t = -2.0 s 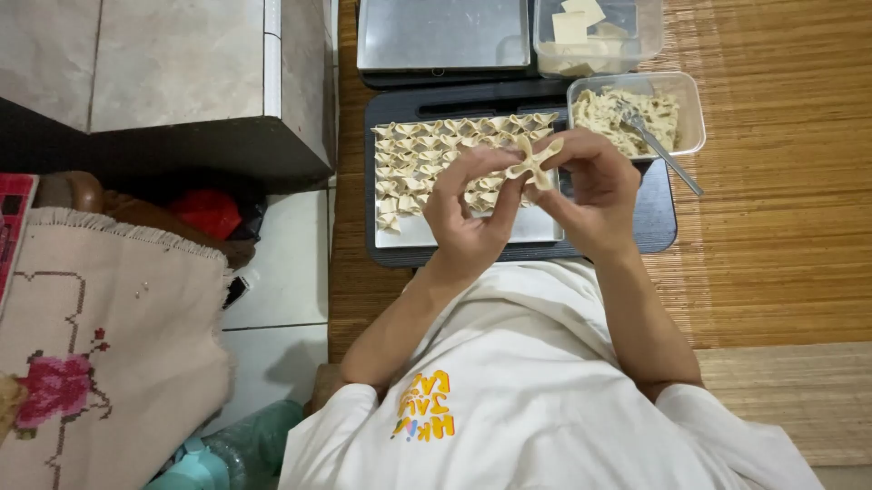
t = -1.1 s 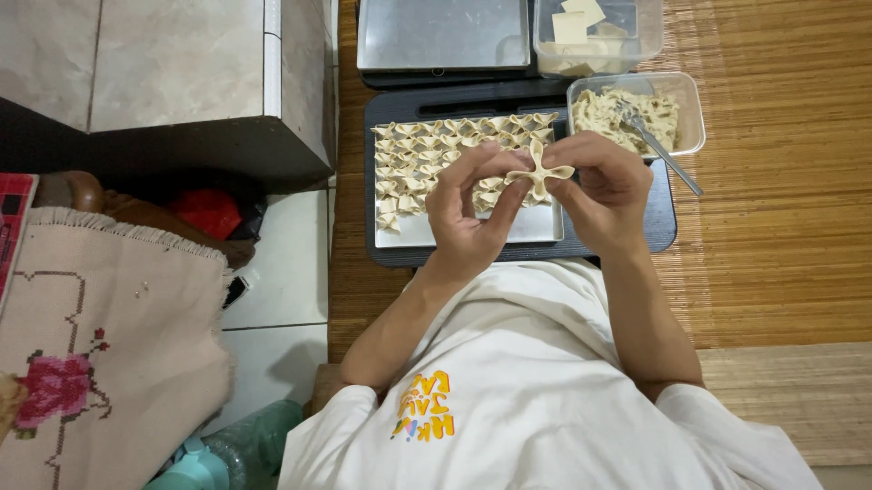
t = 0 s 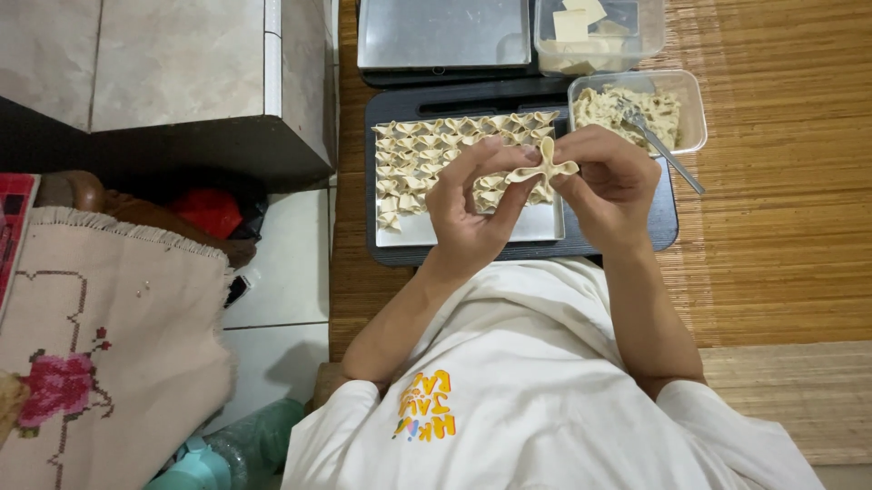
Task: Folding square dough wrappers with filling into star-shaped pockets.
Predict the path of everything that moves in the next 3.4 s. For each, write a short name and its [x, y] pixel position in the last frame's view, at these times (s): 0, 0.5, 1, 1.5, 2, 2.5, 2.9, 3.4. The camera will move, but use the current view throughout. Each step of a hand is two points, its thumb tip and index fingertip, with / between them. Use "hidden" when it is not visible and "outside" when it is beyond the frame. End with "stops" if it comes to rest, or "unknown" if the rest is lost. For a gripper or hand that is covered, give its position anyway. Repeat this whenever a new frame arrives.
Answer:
star-shaped dough pocket: [546, 167] [542, 160] [548, 165] [527, 155] [477, 178] [408, 216] [404, 217] [398, 217]
left hand: [540, 175]/[498, 134] [530, 171]/[495, 144] [539, 175]/[500, 129] [518, 164]/[478, 118] [342, 182]/[315, 160] [364, 206]/[358, 194] [375, 217]/[363, 203] [384, 226]/[369, 205]
right hand: [549, 171]/[553, 159] [533, 180]/[552, 162] [553, 164]/[560, 153] [534, 157]/[540, 141] [484, 186]/[479, 174] [425, 223]/[419, 213] [419, 228]/[415, 217] [415, 219]/[409, 211]

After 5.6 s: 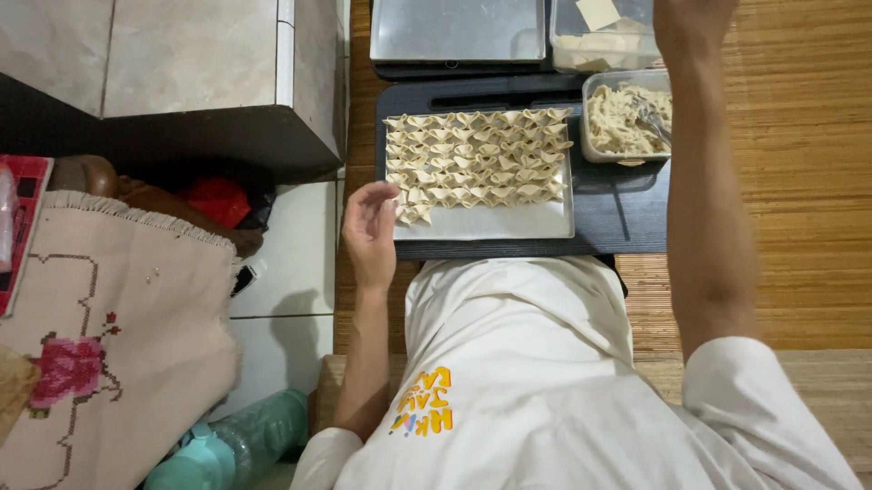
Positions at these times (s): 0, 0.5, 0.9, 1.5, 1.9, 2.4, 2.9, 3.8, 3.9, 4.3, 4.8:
square dough wrapper: hidden [457, 199] [451, 212] [462, 216] [462, 217] [464, 218] [459, 218] [470, 214] [476, 210] [499, 199] [533, 152]
metal fork: [657, 125] [657, 125] [657, 125] [692, 129] [760, 107] [741, 117] [774, 127] [752, 119] [764, 114] [736, 134] [654, 161]
left hand: [394, 200]/[392, 182] [448, 180]/[470, 157] [457, 203]/[460, 168] [466, 214]/[467, 178] [465, 224]/[457, 180] [465, 222]/[461, 180] [460, 223]/[453, 180] [470, 218]/[465, 177] [476, 216]/[469, 172] [489, 192]/[498, 162] [498, 135]/[534, 103]

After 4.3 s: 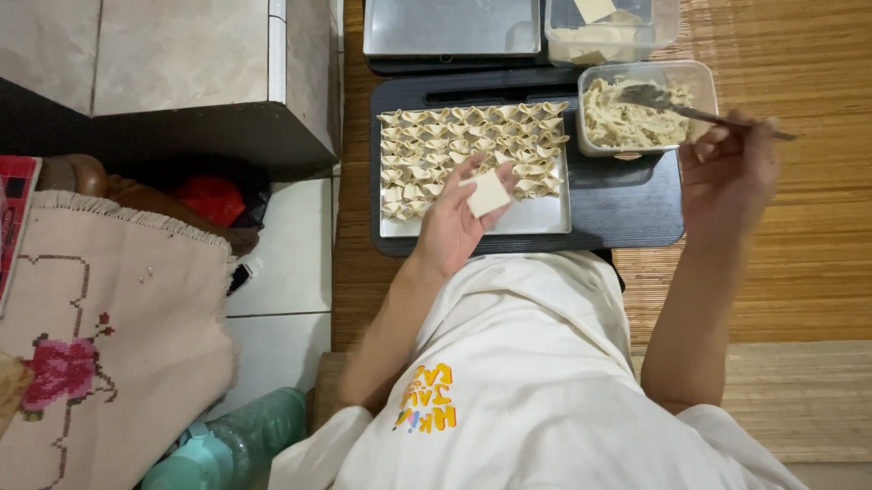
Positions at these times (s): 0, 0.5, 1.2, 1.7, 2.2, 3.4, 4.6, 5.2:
square dough wrapper: [485, 192] [517, 144] [521, 138] [512, 128] [504, 121] [510, 115] [480, 139] [451, 154]
metal fork: [703, 116] [618, 138] [608, 142] [635, 134] [617, 142] [632, 121] [654, 139] [670, 180]
left hand: [473, 184]/[482, 154] [479, 125]/[514, 92] [505, 133]/[520, 78] [494, 124]/[511, 69] [472, 113]/[476, 57] [485, 115]/[516, 76] [449, 135]/[469, 97] [436, 164]/[434, 113]
right hand: [771, 122]/[740, 115] [680, 143]/[664, 143] [664, 144]/[652, 142] [698, 137]/[687, 134] [683, 145]/[671, 143] [700, 128]/[686, 124] [672, 187]/[671, 149] unknown

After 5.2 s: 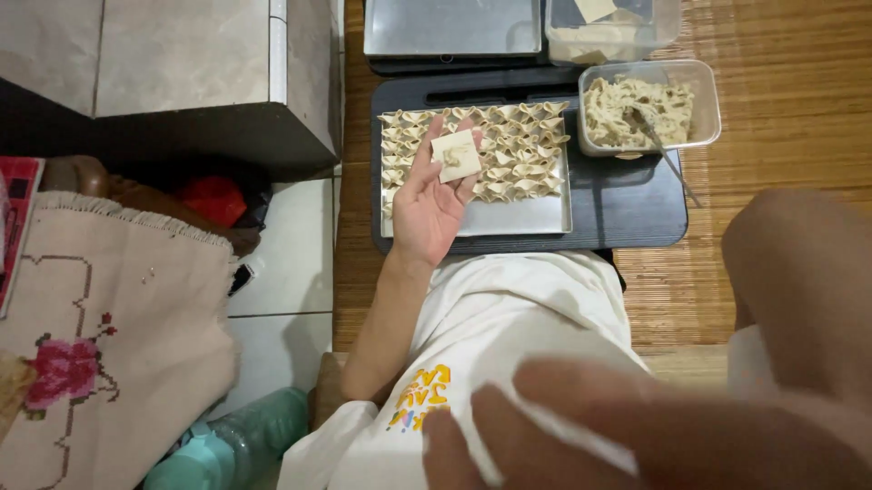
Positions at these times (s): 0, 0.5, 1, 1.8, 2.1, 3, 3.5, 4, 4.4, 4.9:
square dough wrapper: [455, 155] [454, 154] [464, 133] [505, 129] [514, 137] [531, 143] [531, 156] [531, 171] [534, 171] [536, 183]
left hand: [440, 165]/[438, 114] [440, 166]/[430, 115] [447, 153]/[440, 87] [483, 145]/[482, 69] [499, 159]/[495, 75] [532, 180]/[517, 114] [537, 174]/[531, 129] [533, 182]/[527, 135] [535, 181]/[527, 129] [542, 188]/[522, 126]

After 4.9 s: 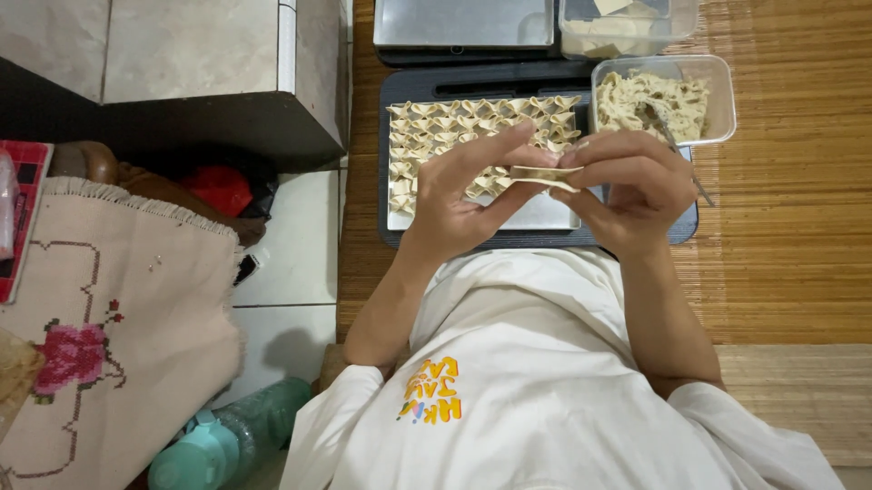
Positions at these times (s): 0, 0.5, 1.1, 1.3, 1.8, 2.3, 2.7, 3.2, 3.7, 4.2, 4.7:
square dough wrapper: [545, 177] [547, 180] [545, 182] [545, 181] [543, 176] [544, 138] [540, 130] [545, 136] [550, 130] [547, 144] [547, 148]
left hand: [551, 182]/[534, 118] [553, 188]/[535, 123] [549, 184]/[526, 122] [550, 184]/[528, 118] [541, 183]/[523, 106] [534, 157]/[510, 127] [534, 153]/[526, 131] [514, 138]/[505, 109] [541, 183]/[514, 88] [554, 193]/[522, 100] [551, 190]/[521, 92]
right hand: [550, 183]/[569, 181] [553, 181]/[569, 181] [559, 190]/[576, 183] [556, 190]/[571, 185] [569, 199]/[571, 182] [555, 168]/[580, 147] [553, 157]/[577, 138] [570, 138]/[590, 124] [583, 142]/[604, 121] [579, 157]/[603, 138] [582, 140]/[608, 117]

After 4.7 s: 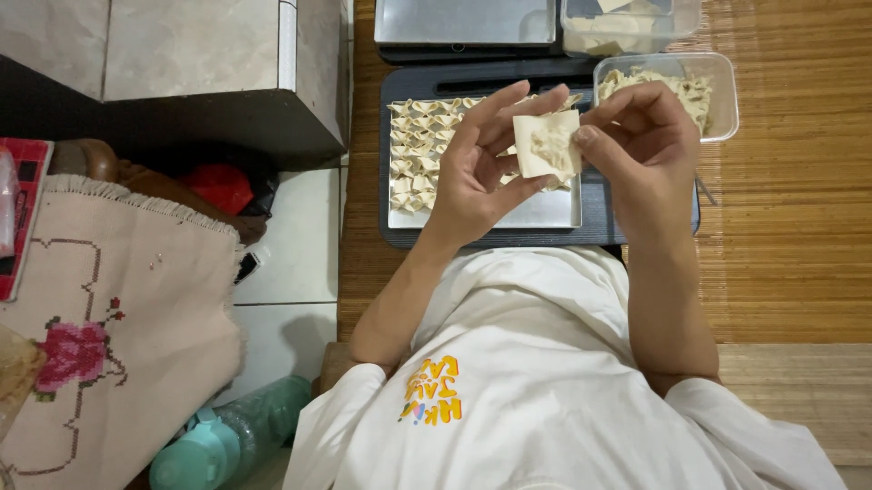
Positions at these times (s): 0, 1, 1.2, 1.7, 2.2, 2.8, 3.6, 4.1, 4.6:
square dough wrapper: [548, 146] [552, 151] [551, 150] [542, 150] [556, 161] [553, 174] [550, 171] [549, 162] [553, 162]
left hand: [551, 187]/[521, 89] [565, 196]/[530, 86] [560, 191]/[524, 88] [556, 178]/[526, 109] [562, 170]/[561, 132] [558, 189]/[550, 154] [553, 187]/[538, 153] [547, 179]/[510, 129] [545, 170]/[511, 118]
right hand: [583, 138]/[609, 114] [586, 149]/[614, 136] [587, 152]/[613, 136] [553, 170]/[575, 156] [567, 165]/[584, 165] [567, 184]/[590, 183] [568, 174]/[586, 175] [575, 175]/[623, 145] [568, 160]/[606, 163]

